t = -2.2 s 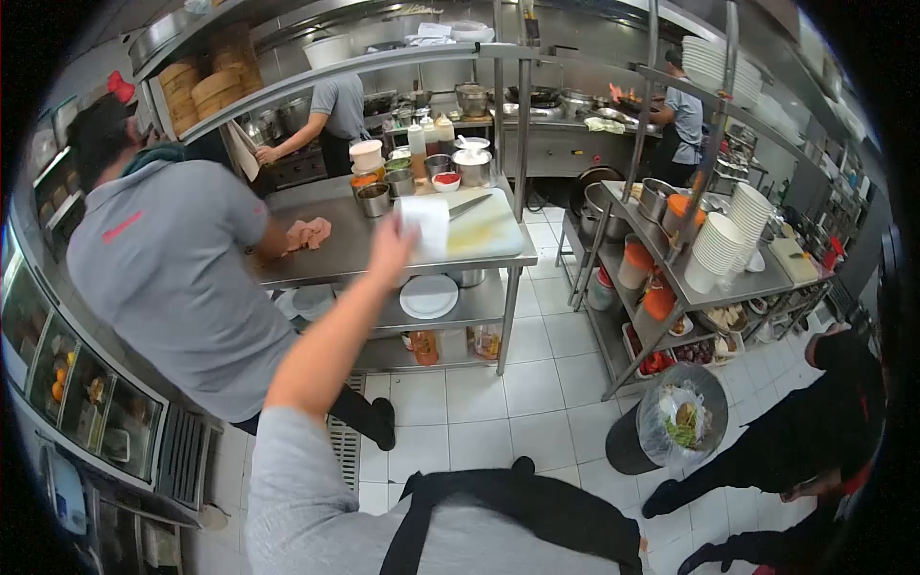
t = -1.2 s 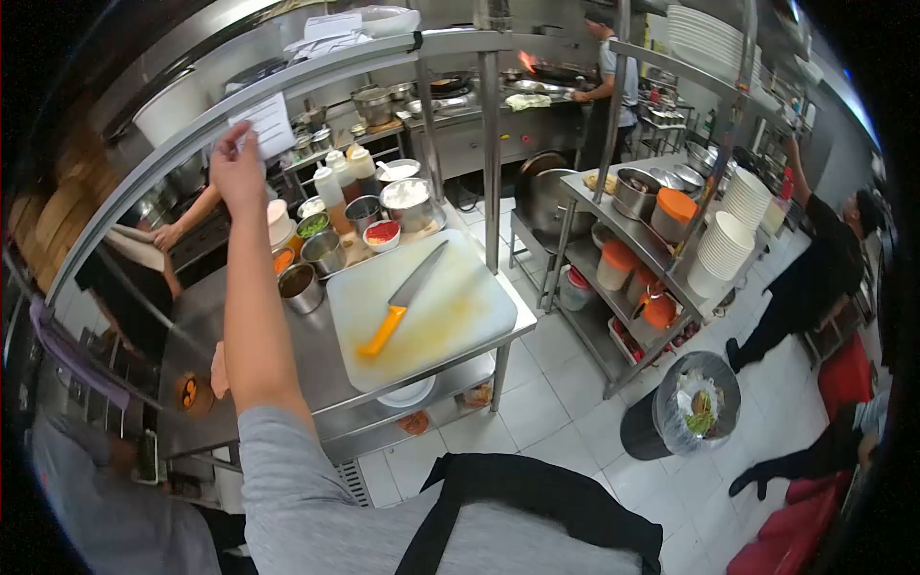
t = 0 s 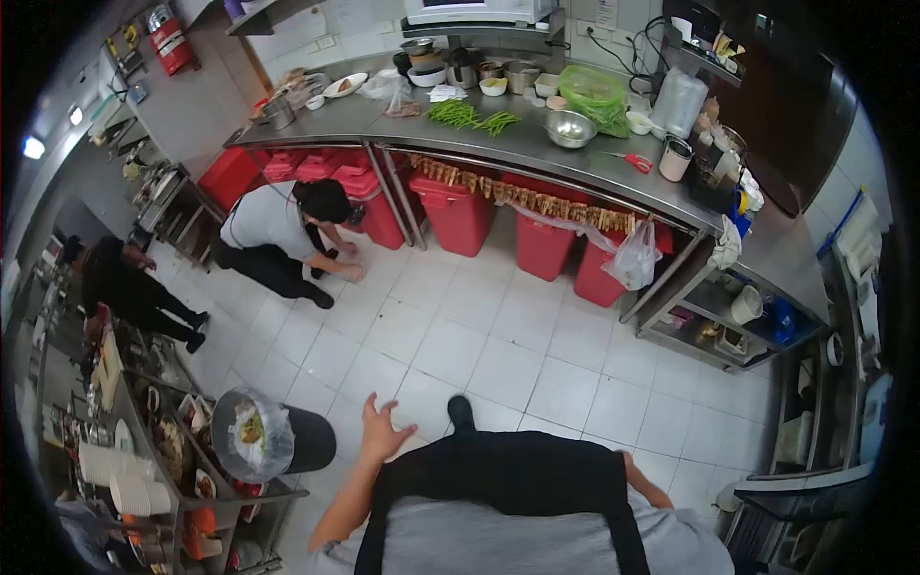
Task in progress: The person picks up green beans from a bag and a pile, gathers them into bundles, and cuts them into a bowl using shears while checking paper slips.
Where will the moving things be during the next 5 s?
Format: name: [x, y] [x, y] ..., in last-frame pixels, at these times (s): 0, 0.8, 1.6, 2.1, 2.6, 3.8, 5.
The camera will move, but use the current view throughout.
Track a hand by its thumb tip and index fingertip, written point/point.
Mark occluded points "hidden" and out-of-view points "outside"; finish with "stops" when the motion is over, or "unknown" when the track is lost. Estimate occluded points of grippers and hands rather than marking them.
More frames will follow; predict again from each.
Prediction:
bundle of green beans: [496, 122] [496, 122] [505, 123] [500, 124] [558, 115] [559, 89] [563, 99]
left hand: [415, 429]/[392, 404] [489, 141]/[471, 117] [502, 127]/[498, 124] [506, 125]/[504, 125] [567, 112]/[569, 116] [573, 82]/[564, 80] [576, 97]/[568, 91]
right hand: [599, 460]/[602, 459] [589, 287]/[593, 280] [599, 125]/[597, 121] [565, 104]/[560, 97] [558, 93]/[551, 99] [573, 92]/[561, 89] [569, 104]/[557, 102]

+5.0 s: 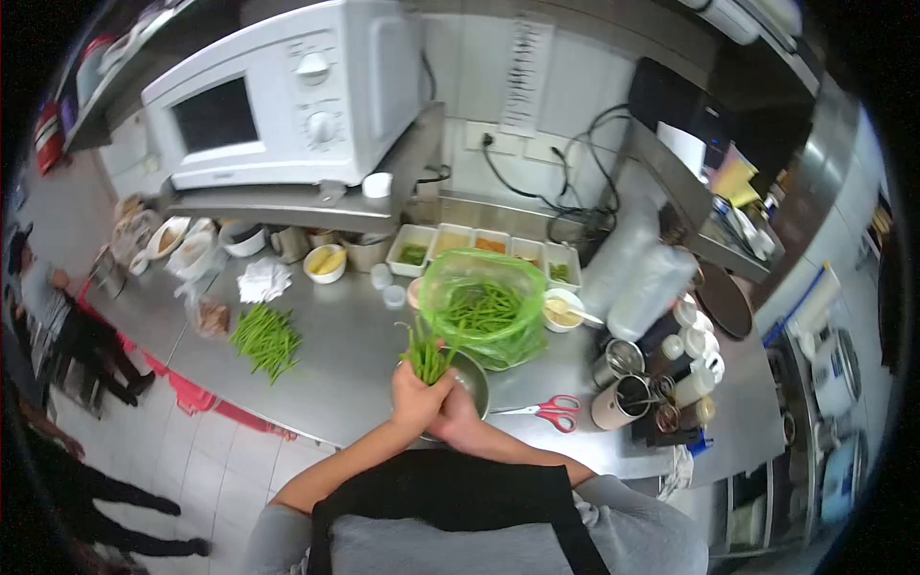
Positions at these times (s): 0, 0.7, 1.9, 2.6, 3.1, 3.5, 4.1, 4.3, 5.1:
bundle of green beans: [427, 359] [351, 350] [425, 365] [434, 369] [428, 369] [428, 371] [455, 407] [452, 421] [427, 429]
left hand: [451, 372]/[436, 352] [359, 331]/[351, 327] [448, 374]/[426, 349] [458, 378]/[433, 350] [450, 372]/[432, 359] [451, 370]/[442, 360] [464, 406]/[463, 393] [446, 414]/[449, 409] [447, 443]/[441, 391]
right hand: [440, 367]/[417, 361] [431, 252]/[405, 244] [445, 366]/[425, 357] [446, 369]/[428, 361] [437, 375]/[416, 370] [450, 366]/[428, 356] [467, 368]/[436, 365] [464, 362]/[422, 363] [407, 395]/[414, 389]

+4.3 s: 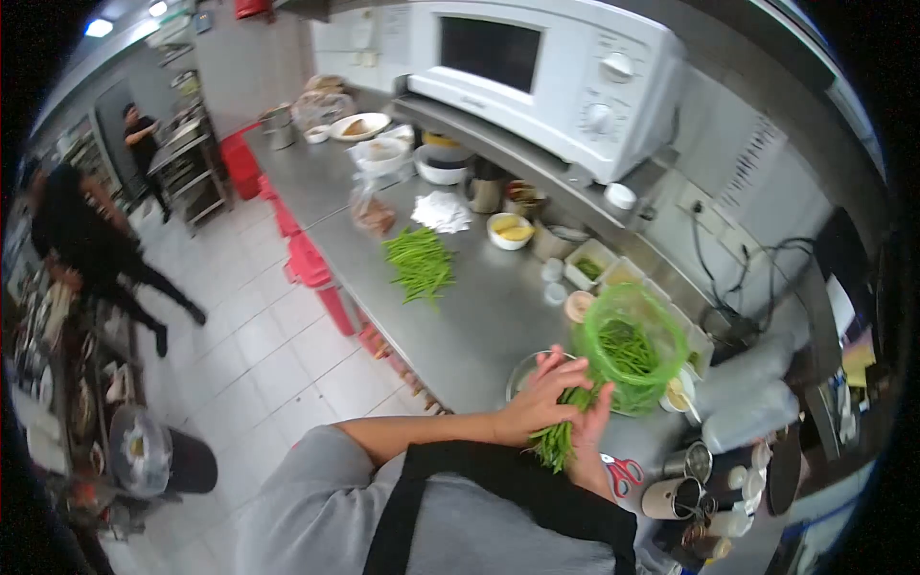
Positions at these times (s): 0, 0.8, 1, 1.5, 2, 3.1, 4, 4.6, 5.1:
bundle of green beans: [563, 427] [540, 421] [549, 418] [526, 402] [510, 403] [521, 398] stops
red-handled kitchen shears: [614, 469] [614, 469] [614, 469] [618, 465] [626, 476] [562, 456] [564, 455] [568, 460] [565, 443]
left hand: [569, 418]/[576, 415] [552, 443]/[567, 397] [561, 429]/[566, 411] [543, 409]/[548, 401] [525, 406]/[524, 402] [538, 404]/[534, 390] [538, 402]/[535, 396] [538, 393]/[535, 386] [544, 396]/[538, 394]
right hand: [601, 384]/[564, 365] [546, 383]/[552, 381] [560, 386]/[572, 366] [626, 485]/[633, 473] [623, 505]/[629, 497] [571, 482]/[574, 481] [572, 483]/[574, 480] [575, 491]/[576, 483] [568, 471]/[567, 468]

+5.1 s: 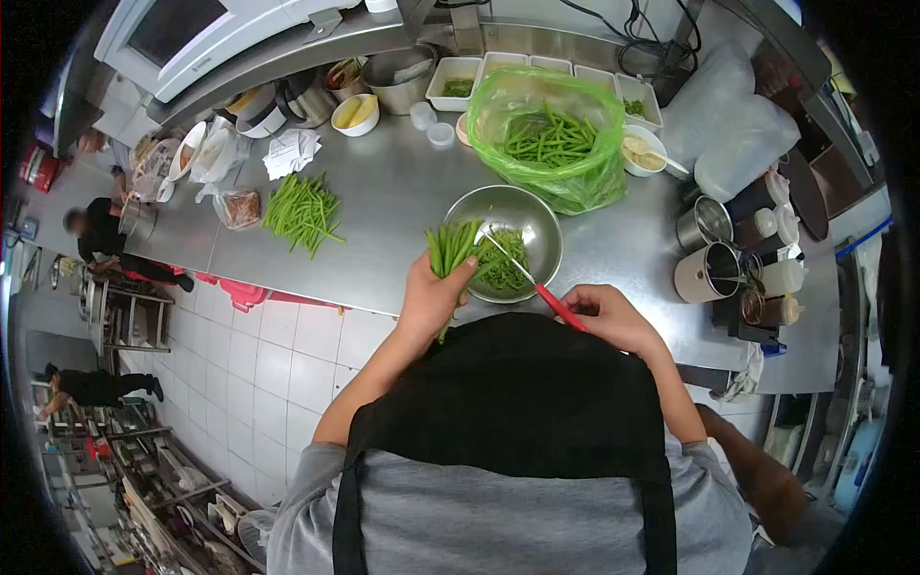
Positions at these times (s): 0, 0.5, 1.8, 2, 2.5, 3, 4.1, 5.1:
bundle of green beans: [450, 269] [446, 269] [447, 271] [452, 274] [460, 276] [459, 279] [472, 280] [483, 282]
left hand: [474, 259]/[469, 259] [469, 259]/[462, 252] [470, 262]/[464, 258] [477, 266]/[470, 262] [483, 279]/[475, 270] [485, 288]/[479, 270] [488, 300]/[487, 289] [493, 310]/[495, 295]
right hand: [561, 322]/[560, 315] [564, 315]/[564, 315] [566, 328]/[570, 322] [557, 322]/[561, 319] [565, 317]/[573, 316] [584, 331]/[585, 326] [575, 320]/[576, 321] [563, 318]/[567, 315]

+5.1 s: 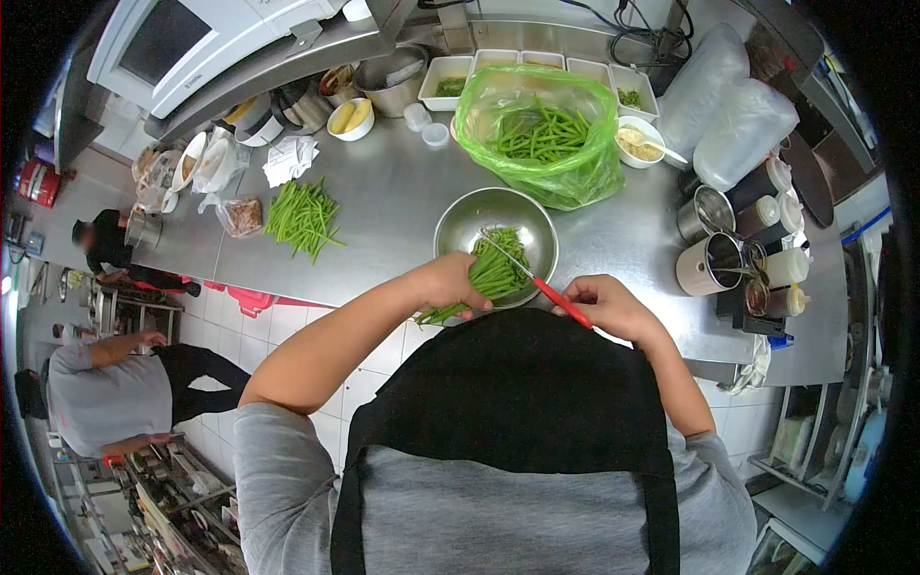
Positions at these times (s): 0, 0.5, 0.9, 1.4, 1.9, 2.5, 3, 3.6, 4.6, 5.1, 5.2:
bundle of green beans: [479, 282] [479, 275] [463, 276] [466, 275] [429, 275] [487, 294] [489, 225] [507, 219] [528, 221] [502, 200] [510, 207]
red-handled kitchen shears: [539, 283] [563, 281] [553, 294] [555, 289] [641, 278] [625, 267] stops
left hand: [489, 309]/[491, 295] [485, 303]/[489, 288] [473, 299]/[477, 284] [474, 299]/[477, 282] [452, 285]/[450, 243] [515, 301]/[524, 274] [499, 231]/[481, 206] [512, 227]/[493, 200] [540, 232]/[518, 200] [521, 208]/[484, 170] [527, 216]/[495, 175]
right hand: [559, 316]/[564, 313] [584, 319]/[588, 305] [578, 326]/[580, 319] [577, 318]/[581, 317] [652, 306]/[662, 289] [470, 215]/[437, 203] [490, 203]/[448, 208] [511, 207]/[467, 210] [517, 207]/[486, 202] [521, 202]/[491, 193] [519, 200]/[487, 193]

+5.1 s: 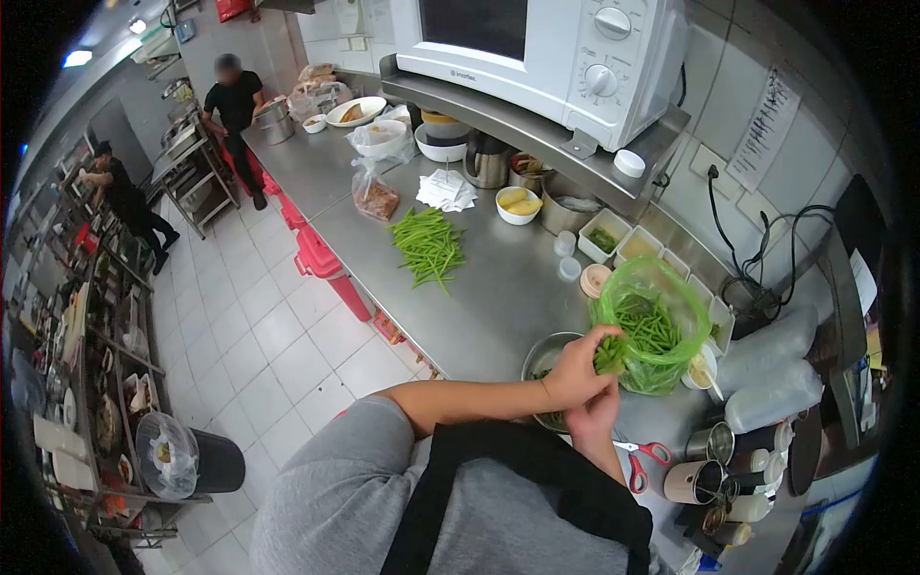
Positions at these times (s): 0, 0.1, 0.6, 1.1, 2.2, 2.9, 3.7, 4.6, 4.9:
bundle of green beans: [608, 358] [609, 366] [594, 358] [591, 364] [597, 398] [559, 381] [548, 369] stops
red-handled kitchen shears: [637, 453] [637, 453] [637, 453] [637, 453] [637, 453] [639, 448] [584, 438] stops
left hand: [621, 373]/[616, 333] [618, 380]/[620, 341] [618, 368]/[611, 327] [615, 379]/[615, 348] [554, 439]/[609, 365] [571, 393]/[571, 391] [563, 381]/[561, 373] stops
right hand: [614, 366]/[599, 347] [615, 364]/[596, 344] [606, 367]/[596, 347] [609, 370]/[599, 348] [623, 363]/[613, 369] [647, 465]/[659, 449] [590, 472]/[594, 467] [596, 468]/[596, 467] [596, 466]/[594, 468]

